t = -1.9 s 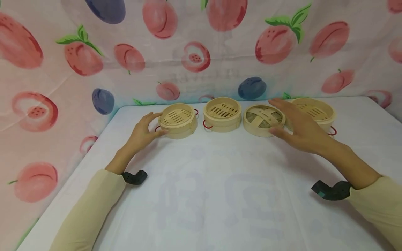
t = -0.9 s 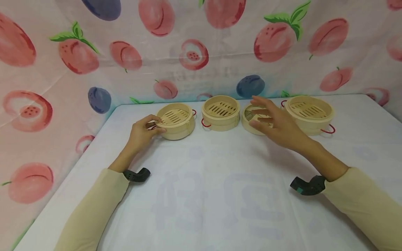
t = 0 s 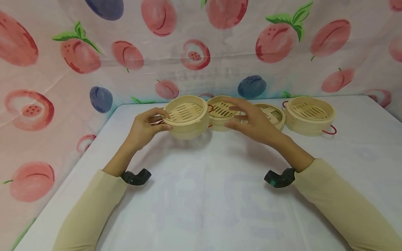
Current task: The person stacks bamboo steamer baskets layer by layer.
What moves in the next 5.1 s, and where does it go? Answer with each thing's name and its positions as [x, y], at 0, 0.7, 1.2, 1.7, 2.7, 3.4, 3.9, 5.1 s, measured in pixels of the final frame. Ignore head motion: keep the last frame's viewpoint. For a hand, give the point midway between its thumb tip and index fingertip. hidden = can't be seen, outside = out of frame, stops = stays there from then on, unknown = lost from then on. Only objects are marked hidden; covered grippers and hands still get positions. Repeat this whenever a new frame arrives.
bamboo steamer basket with red handles: [187, 116] [201, 124] [208, 130] [219, 138] [237, 149] [237, 150] stops
left hand: [171, 123] [182, 129] [188, 134] [200, 142] [218, 153] [218, 151] [208, 127] [213, 116]
right hand: [225, 112] [220, 122] [228, 129] [241, 138] [258, 154] [258, 156] [259, 155] [262, 149]

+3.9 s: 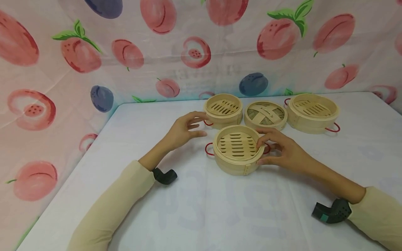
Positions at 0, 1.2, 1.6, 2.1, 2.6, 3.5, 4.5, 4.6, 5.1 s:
bamboo steamer basket with red handles: [224, 111] [224, 111] [223, 111] [219, 107] [218, 105] [221, 109] [228, 122] [230, 124] [233, 128]
left hand: [209, 126] [214, 114] [213, 115] [209, 111] [207, 108] [209, 116] [215, 128] [216, 130] [220, 133]
right hand: [260, 154] [263, 147] stops

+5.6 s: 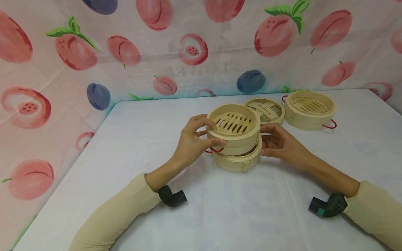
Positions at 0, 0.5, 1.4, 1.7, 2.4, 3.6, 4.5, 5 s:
bamboo steamer basket with red handles: [234, 129] [236, 131] [238, 134] stops
left hand: [220, 135] [223, 139] [224, 143] [223, 143] [221, 140] [225, 144] [222, 141] [221, 142]
right hand: [261, 141] [265, 132] [260, 121] [260, 123] [261, 124] [263, 131] stops

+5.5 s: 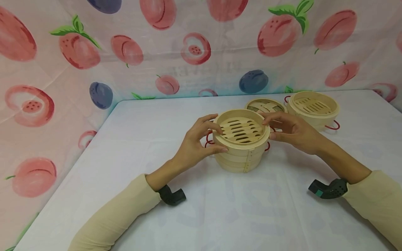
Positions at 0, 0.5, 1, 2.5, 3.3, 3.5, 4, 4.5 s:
bamboo steamer basket with red handles: [241, 165] [241, 165] [241, 165] [234, 162] stops
bamboo steamer basket with red handles: [241, 135] [241, 135] [240, 135] [233, 132] stops
left hand: [224, 142] [224, 142] [224, 142] [217, 141] [217, 141] [217, 140] [215, 137] [214, 136]
right hand: [267, 130] [266, 130] [266, 130] [258, 131] [258, 131] [258, 131] [272, 117] [312, 99]

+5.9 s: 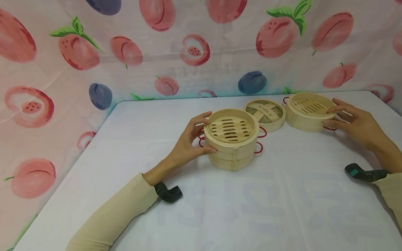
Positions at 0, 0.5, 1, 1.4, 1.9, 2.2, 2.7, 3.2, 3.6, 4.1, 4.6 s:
bamboo steamer basket with red handles: [310, 112] [313, 110] [318, 95] [310, 92] [296, 90] [284, 89] [267, 90] [253, 98] [243, 106] [237, 111] [232, 114]
right hand: [326, 116] [331, 112] [335, 99] [330, 95] [316, 93] [304, 94] [290, 96] [277, 103] [268, 109] [260, 113] [255, 116]

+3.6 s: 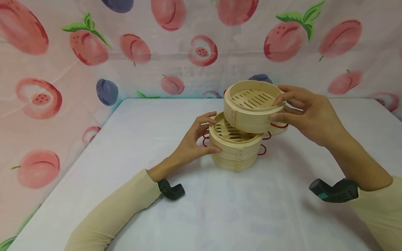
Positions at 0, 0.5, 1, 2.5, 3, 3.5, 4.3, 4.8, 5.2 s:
bamboo steamer basket with red handles: [253, 107] [246, 110] [243, 113] [236, 118] stops
left hand: [218, 136] [218, 133] [215, 131] [214, 123] stops
right hand: [275, 111] [267, 115] [262, 117] [253, 125] [255, 128] [258, 126] [261, 123] [265, 119] [265, 119]

